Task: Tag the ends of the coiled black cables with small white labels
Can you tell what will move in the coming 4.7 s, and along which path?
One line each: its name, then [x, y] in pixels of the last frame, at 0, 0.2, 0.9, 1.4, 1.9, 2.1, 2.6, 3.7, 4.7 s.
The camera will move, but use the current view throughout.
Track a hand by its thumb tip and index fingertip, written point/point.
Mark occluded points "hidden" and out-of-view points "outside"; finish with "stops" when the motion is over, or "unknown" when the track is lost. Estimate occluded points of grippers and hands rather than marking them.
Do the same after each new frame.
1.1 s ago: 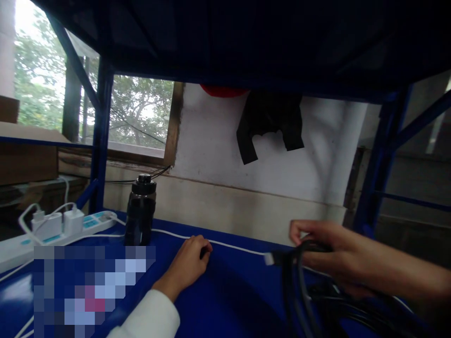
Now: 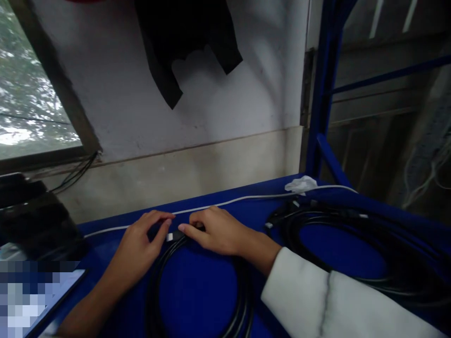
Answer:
coiled black cable: [199, 291] [199, 294] [201, 301] [201, 301] [203, 303] [205, 299] [204, 299] [205, 299] [204, 302]
left hand: [172, 220]/[176, 219] [174, 222]/[175, 222] [162, 229]/[161, 228] [161, 231]/[163, 230] [167, 229]/[165, 233] [167, 230]/[161, 234] [165, 229]/[160, 237] [163, 220]/[160, 230] [166, 222]/[159, 235]
right hand: [180, 229]/[194, 237] [181, 229]/[196, 238] [182, 229]/[204, 238] [183, 229]/[205, 238] [183, 229]/[203, 239] stops

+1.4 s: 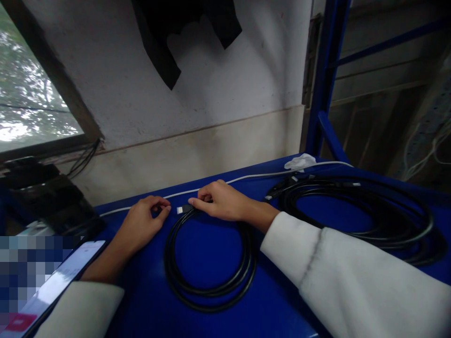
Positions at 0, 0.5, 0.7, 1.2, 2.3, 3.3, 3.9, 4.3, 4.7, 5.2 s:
coiled black cable: [210, 258] [212, 260] [213, 257] [212, 257] [213, 257] [213, 259] [212, 260] [210, 263] stops
left hand: [170, 207]/[171, 208] [175, 206]/[173, 210] [174, 207]/[169, 211] [173, 206]/[169, 213] [170, 198]/[169, 207] [174, 199]/[168, 211] [173, 197]/[171, 204] [191, 192]/[194, 195] [192, 195]/[196, 197] [189, 195]/[193, 197]
right hand: [190, 203]/[210, 210] [190, 203]/[209, 211] [189, 204]/[208, 212] [190, 204]/[208, 212] [189, 204]/[206, 214] [190, 204]/[207, 213] [189, 204]/[206, 213] [187, 206]/[191, 203] [188, 205]/[186, 205] [187, 206]/[188, 206]

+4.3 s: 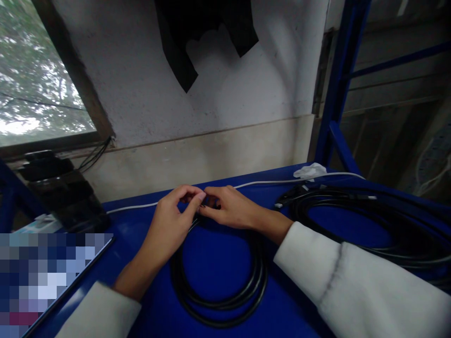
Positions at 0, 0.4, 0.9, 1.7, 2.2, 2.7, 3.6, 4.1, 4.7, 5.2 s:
coiled black cable: [219, 269] [216, 273] [216, 272] [216, 272] [218, 272] [219, 271] [217, 267] [215, 258] stops
left hand: [202, 194]/[204, 197] [202, 197]/[206, 199] [199, 197]/[202, 200] [199, 197]/[201, 199] [193, 195]/[193, 190] [183, 206]/[185, 211] [204, 202]/[208, 196] [211, 199]/[217, 194] [207, 198]/[213, 203] [206, 198]/[212, 197]
right hand: [196, 208]/[199, 205] [197, 208]/[195, 207] [196, 208]/[196, 208] [201, 198]/[204, 208] [205, 200]/[206, 205] [209, 205]/[211, 209] [207, 198]/[209, 205] [210, 190]/[211, 198] stops

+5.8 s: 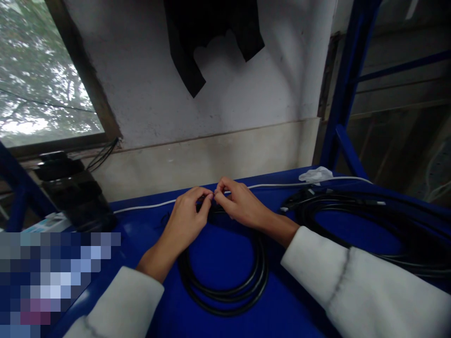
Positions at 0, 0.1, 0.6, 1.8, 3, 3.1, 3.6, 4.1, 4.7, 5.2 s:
left hand: [211, 197]/[218, 198] [211, 198]/[216, 199] [210, 199]/[217, 198] [206, 196]/[213, 192] [209, 197]/[213, 199] [210, 197]/[213, 199] [211, 199]/[213, 203] [212, 196]/[212, 204] [215, 202]/[214, 208] [215, 203]/[215, 210]
right hand: [215, 194]/[217, 198] [215, 194]/[217, 197] [215, 197]/[215, 198] [210, 202]/[207, 204] [212, 196]/[212, 200] [212, 197]/[212, 200] [212, 197]/[213, 201] [214, 196]/[213, 200] [215, 199]/[212, 203] [213, 199]/[209, 203]

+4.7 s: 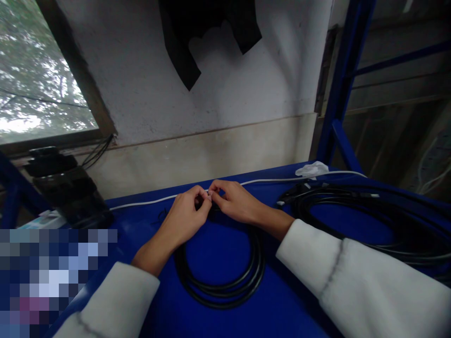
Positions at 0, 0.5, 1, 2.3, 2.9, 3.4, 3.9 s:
left hand: [212, 197]/[211, 203] [212, 198]/[212, 205] [212, 197]/[212, 203] [212, 197]/[211, 206] [210, 202]/[209, 208] [209, 204]/[209, 210] [208, 206]/[209, 210]

